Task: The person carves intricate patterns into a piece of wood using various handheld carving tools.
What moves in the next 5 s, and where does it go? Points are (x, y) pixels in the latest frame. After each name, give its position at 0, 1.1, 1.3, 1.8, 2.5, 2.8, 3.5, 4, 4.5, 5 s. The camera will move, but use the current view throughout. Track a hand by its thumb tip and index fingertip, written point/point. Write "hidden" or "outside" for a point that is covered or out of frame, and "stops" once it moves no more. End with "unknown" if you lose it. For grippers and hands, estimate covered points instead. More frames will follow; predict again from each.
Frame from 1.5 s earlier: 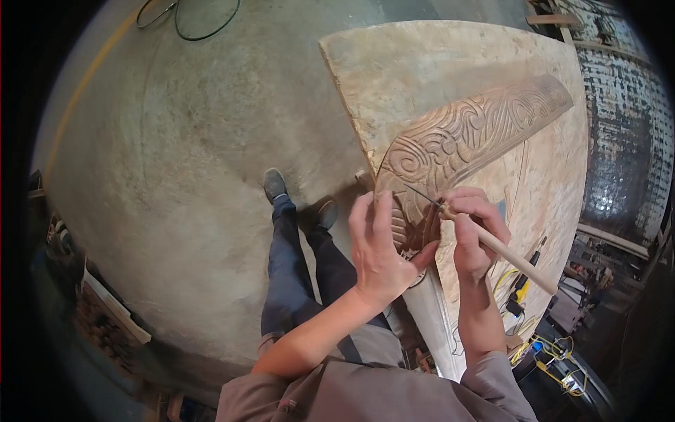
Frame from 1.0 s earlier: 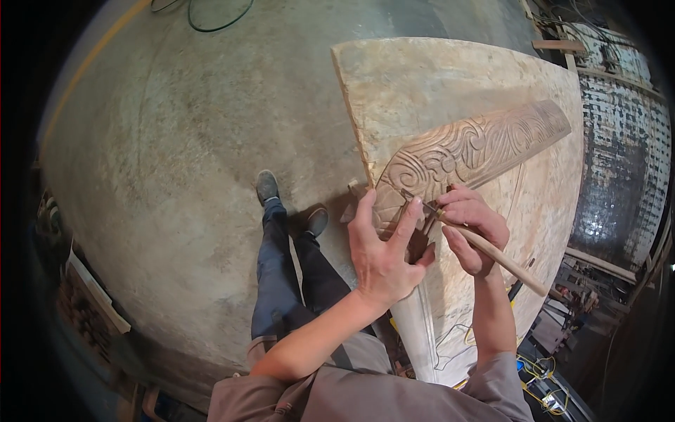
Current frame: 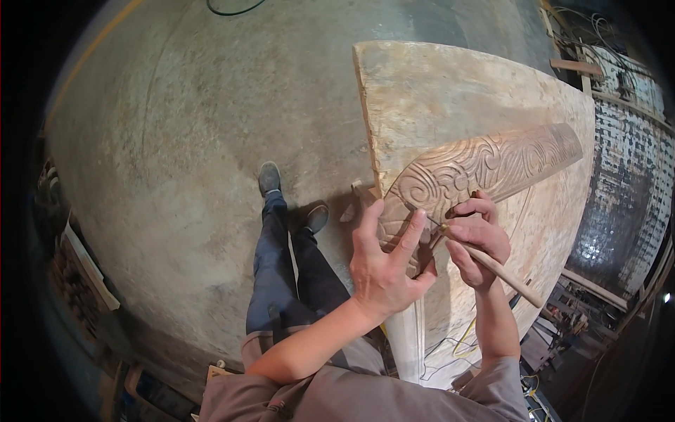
wooden-handled carving chisel: (475, 253) (491, 221) (498, 217) (500, 216) (495, 216) (502, 252) (480, 258) stops
left hand: (425, 260)/(423, 211) (432, 230)/(402, 180) (436, 227)/(406, 180) (436, 231)/(408, 179) (426, 222)/(396, 174) (425, 238)/(398, 196) (431, 249)/(429, 207) (430, 249)/(426, 205) (432, 249)/(426, 203) (436, 250)/(421, 205)
right hand: (446, 243)/(449, 231) (461, 197)/(458, 188) (467, 191)/(464, 181) (469, 194)/(468, 186) (461, 193)/(458, 181) (471, 226)/(473, 218) (448, 236)/(452, 231) (449, 237)/(453, 231) (447, 235)/(451, 229) (443, 234)/(449, 229)

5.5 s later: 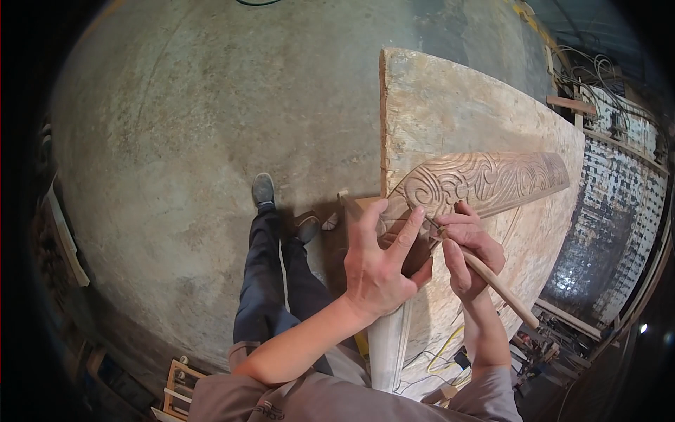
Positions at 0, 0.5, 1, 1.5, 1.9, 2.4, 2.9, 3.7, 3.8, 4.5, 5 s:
left hand: (424, 259)/(420, 209) (427, 259)/(426, 206) (424, 253)/(394, 182) (422, 255)/(417, 206) (422, 255)/(407, 208) (427, 254)/(417, 213) (427, 253)/(417, 212) stops
right hand: (445, 240)/(449, 235) (441, 240)/(447, 233) (464, 238)/(466, 227) (446, 242)/(447, 232) (441, 247)/(444, 236) (434, 243)/(442, 237) (436, 239)/(443, 236) (439, 241)/(444, 239) (439, 240)/(443, 237) (444, 239)/(447, 232) (448, 241)/(452, 234)

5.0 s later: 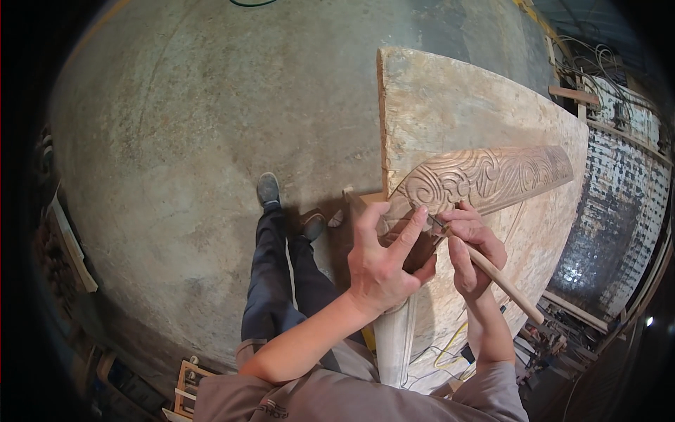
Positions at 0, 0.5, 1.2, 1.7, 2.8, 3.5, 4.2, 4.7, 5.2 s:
wooden-handled carving chisel: (479, 260) (496, 252) (479, 262) (505, 266) (461, 260) (465, 260) (456, 246) (471, 244) (462, 258)
left hand: (428, 255)/(424, 210) (427, 251)/(401, 197) (419, 255)/(429, 218) (417, 249)/(412, 198) (411, 254)/(424, 216) (412, 249)/(426, 214) (414, 253)/(423, 214) (417, 250)/(395, 190) (416, 252)/(420, 216)
right hand: (450, 238)/(453, 231) (477, 233)/(474, 227) (452, 244)/(455, 236) (492, 251)/(489, 233) (438, 249)/(444, 236) (483, 325)/(483, 273) (482, 277)/(478, 265) (487, 280)/(492, 266) (480, 294)/(486, 282)

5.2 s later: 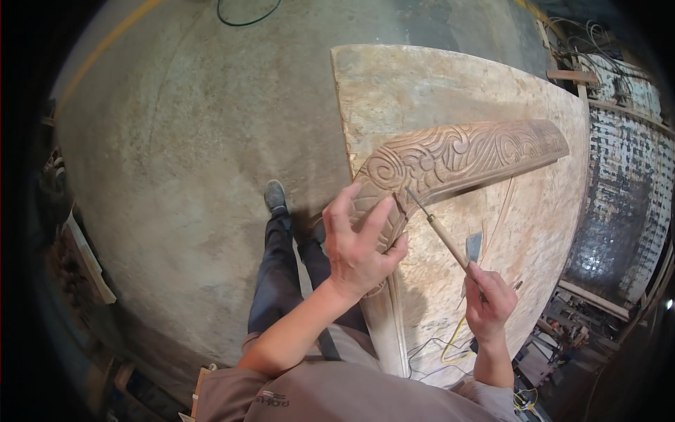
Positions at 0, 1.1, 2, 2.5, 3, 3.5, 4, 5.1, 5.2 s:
wooden-handled carving chisel: (446, 239) (376, 300) (316, 271) (296, 185) (325, 108) (343, 104) (350, 107) (355, 101) (358, 99)
left hand: (397, 236)/(390, 196) (369, 278)/(374, 276) (397, 178)/(434, 199) (386, 161)/(411, 196) (390, 131)/(369, 168) (390, 130)/(374, 170) (387, 126)/(375, 172) (391, 141)/(377, 176) (391, 137)/(378, 175)
right hand: (470, 277)/(472, 262) (382, 335)/(391, 305) (293, 281)/(307, 274) (266, 187)/(301, 193) (321, 91)/(328, 128) (351, 95)/(346, 129) (359, 107)/(353, 134) (369, 107)/(361, 131) (370, 105)/(363, 130)

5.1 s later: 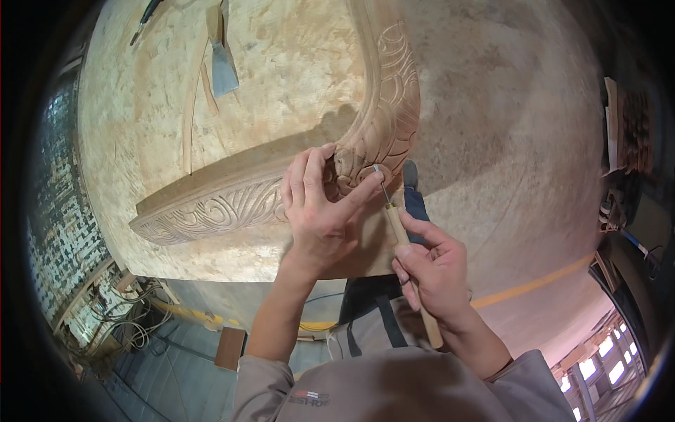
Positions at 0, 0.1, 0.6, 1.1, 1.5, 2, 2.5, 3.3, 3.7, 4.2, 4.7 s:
wooden-handled carving chisel: (406, 251) (402, 251) (397, 251) (399, 254) (398, 254) (398, 256) (399, 255) (385, 250) (393, 255) (380, 249) (488, 256)
left hand: (358, 200)/(379, 173) (357, 203)/(379, 174) (352, 200)/(377, 173) (354, 203)/(378, 174) (353, 203)/(376, 175) (352, 204)/(375, 176) (352, 202)/(375, 175) (347, 199)/(374, 174) (346, 202)/(372, 176) (354, 202)/(373, 167) (370, 200)/(377, 159)
right hand: (396, 248)/(392, 215) (395, 249)/(391, 215) (393, 251)/(391, 210) (395, 254)/(391, 211) (396, 254)/(392, 213) (395, 256)/(389, 215) (396, 256)/(390, 214) (379, 254)/(382, 216) (390, 254)/(386, 213) (384, 242)/(390, 208) (488, 247)/(484, 226)

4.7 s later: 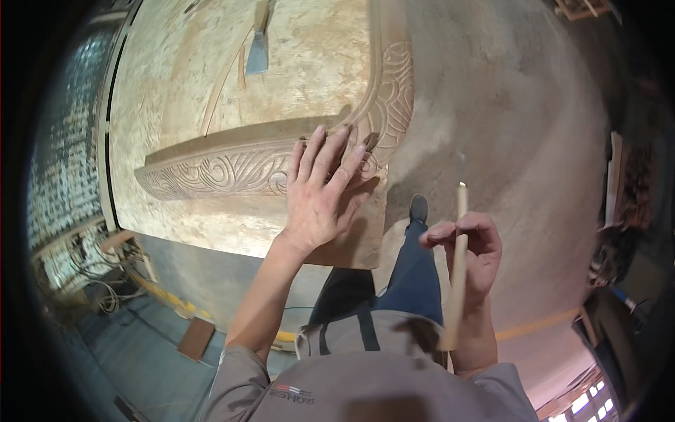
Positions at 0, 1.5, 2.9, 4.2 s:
wooden-handled carving chisel: (460, 251) (456, 114) (441, 191) (402, 237)
left hand: (357, 192)/(369, 153) (285, 138)/(273, 127) (282, 131)/(274, 134) (318, 162)/(315, 137)
right hand: (461, 243)/(458, 221) (409, 128)/(405, 129) (405, 169)/(403, 168) (376, 191)/(383, 187)

